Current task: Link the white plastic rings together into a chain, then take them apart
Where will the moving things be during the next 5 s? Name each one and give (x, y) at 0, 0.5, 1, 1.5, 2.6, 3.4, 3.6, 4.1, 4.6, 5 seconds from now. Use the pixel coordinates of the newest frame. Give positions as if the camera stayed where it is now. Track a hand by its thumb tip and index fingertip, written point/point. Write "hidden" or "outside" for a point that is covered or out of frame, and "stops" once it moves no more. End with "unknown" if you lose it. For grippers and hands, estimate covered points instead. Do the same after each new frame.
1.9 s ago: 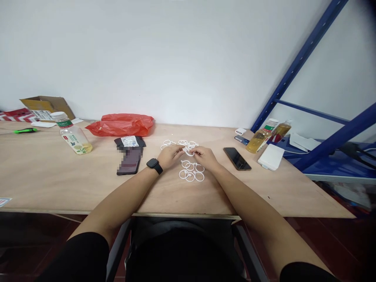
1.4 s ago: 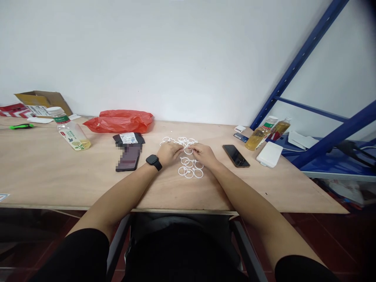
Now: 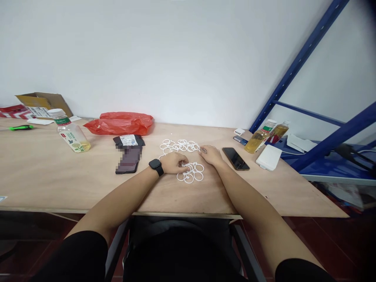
white plastic ring: hidden hidden hidden (188, 152) (184, 163) hidden hidden hidden hidden hidden
white plastic ring: hidden hidden hidden hidden (175, 152) (185, 154) (183, 153) hidden hidden hidden
left hand: (189, 168)/(187, 164) (185, 152)/(185, 155) (184, 154)/(187, 156) (178, 151)/(178, 153) (175, 156)/(173, 154) (187, 160)/(187, 149) (186, 158)/(186, 148) (181, 152)/(180, 146) (174, 152)/(173, 149) (175, 151)/(173, 146)
right hand: (199, 152)/(200, 147) (185, 158)/(184, 146) (187, 154)/(184, 152) (192, 150)/(190, 149) (187, 161)/(185, 160) (188, 152)/(186, 150) (189, 152)/(186, 151) (199, 146)/(196, 145) (199, 148)/(195, 145) (195, 152)/(192, 152)

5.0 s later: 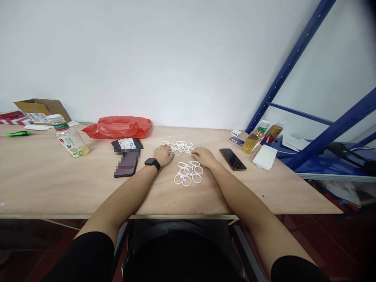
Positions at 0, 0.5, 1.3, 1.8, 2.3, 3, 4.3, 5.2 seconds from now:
left hand: (174, 153)/(171, 149) (179, 148)/(179, 142) (177, 151)/(183, 149) (176, 148)/(178, 146) (172, 154)/(169, 151) (176, 155)/(173, 147) (184, 156)/(185, 157) (167, 147)/(168, 146)
right hand: (193, 154)/(191, 154) (190, 151)/(186, 151) (184, 156)/(184, 156) (188, 154)/(189, 158) (197, 152)/(195, 148) (197, 154)/(196, 153) (186, 156)/(183, 155) (191, 156)/(190, 157)

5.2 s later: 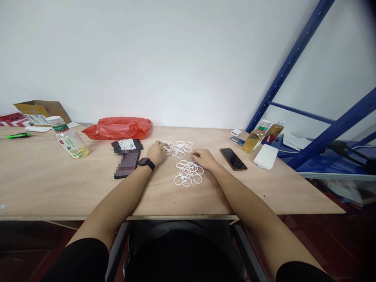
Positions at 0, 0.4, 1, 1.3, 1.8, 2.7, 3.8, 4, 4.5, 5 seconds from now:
white plastic ring: (166, 147) (178, 153) (180, 153) hidden hidden hidden hidden hidden hidden hidden
white plastic ring: hidden hidden hidden hidden (188, 151) (184, 155) (185, 158) (185, 158) hidden hidden
white plastic ring: hidden hidden hidden hidden hidden hidden hidden hidden (188, 153) (179, 154)
left hand: (167, 147)/(168, 146) (176, 149)/(179, 146) (178, 146)/(178, 145) (168, 144)/(168, 145) (170, 144)/(169, 144) (181, 150)/(182, 148) (179, 152)/(177, 155) (179, 153)/(177, 154) (184, 162)/(181, 163) (183, 161)/(182, 148)
right hand: (192, 156)/(190, 157) (180, 159)/(178, 150) (182, 150)/(181, 150) (174, 155)/(178, 154) (190, 149)/(188, 150) (184, 151)/(179, 148) (191, 151)/(187, 149) (194, 151)/(189, 149) (193, 154)/(190, 152) (185, 153)/(183, 154)

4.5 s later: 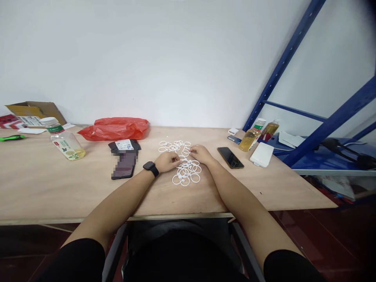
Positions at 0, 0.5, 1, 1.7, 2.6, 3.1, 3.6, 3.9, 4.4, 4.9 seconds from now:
white plastic ring: (186, 152) (177, 153) (175, 155) (183, 161) hidden hidden hidden hidden hidden hidden
left hand: (182, 161)/(179, 163) (181, 160)/(180, 148) (179, 157)/(180, 153) (184, 165)/(183, 162) (180, 156)/(179, 155) (180, 156)/(178, 157) (172, 151)/(171, 149) (175, 157)/(173, 153) (178, 156)/(179, 157) (177, 155)/(180, 156)
right hand: (190, 153)/(188, 152) (183, 152)/(181, 153) (181, 154)/(178, 154) (188, 153)/(186, 153) (190, 150)/(188, 148) (179, 154)/(176, 155) (184, 152)/(182, 154) (181, 156)/(180, 157) (184, 153)/(181, 148) (186, 153)/(181, 148)

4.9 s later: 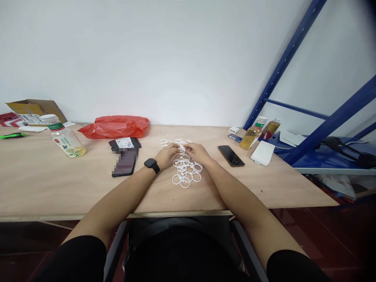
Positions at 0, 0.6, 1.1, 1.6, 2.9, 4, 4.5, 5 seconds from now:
white plastic ring: hidden hidden hidden hidden hidden (170, 149) (177, 153) (181, 148)
left hand: (178, 153)/(180, 154) (173, 149)/(174, 150) (186, 157)/(184, 152) (180, 152)/(180, 152) (169, 152)/(168, 151) (175, 150)/(174, 146) (176, 152)/(181, 148) (174, 150)/(173, 147)
right hand: (186, 151)/(182, 147) (191, 144)/(188, 143) (188, 144)/(185, 141) (180, 149)/(179, 141) (187, 151)/(185, 152) (185, 150)/(182, 149) (179, 153)/(178, 151) (184, 146)/(184, 147)

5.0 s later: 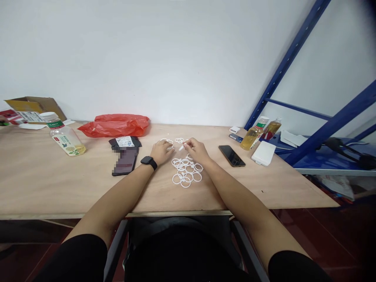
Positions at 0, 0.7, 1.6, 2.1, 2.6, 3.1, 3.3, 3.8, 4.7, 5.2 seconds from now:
white plastic ring: (182, 147) (185, 155) hidden hidden hidden hidden hidden hidden hidden hidden
white plastic ring: hidden hidden (173, 144) (181, 147) (178, 149) (177, 150) (178, 151) (178, 149) hidden hidden
left hand: (174, 149)/(173, 146) (171, 151)/(171, 150) (173, 147)/(175, 147) (177, 151)/(181, 150) (179, 152)/(181, 145) (178, 151)/(180, 149) (177, 152)/(179, 151) (179, 152)/(181, 149) (169, 151)/(169, 151) (173, 151)/(172, 152)
right hand: (185, 145)/(185, 146) (185, 149)/(184, 151) (184, 149)/(181, 144) (186, 146)/(183, 143) (181, 149)/(178, 147) (180, 150)/(177, 149) (180, 151)/(177, 151) (182, 149)/(178, 149) (189, 146)/(186, 145) (187, 148)/(183, 147)

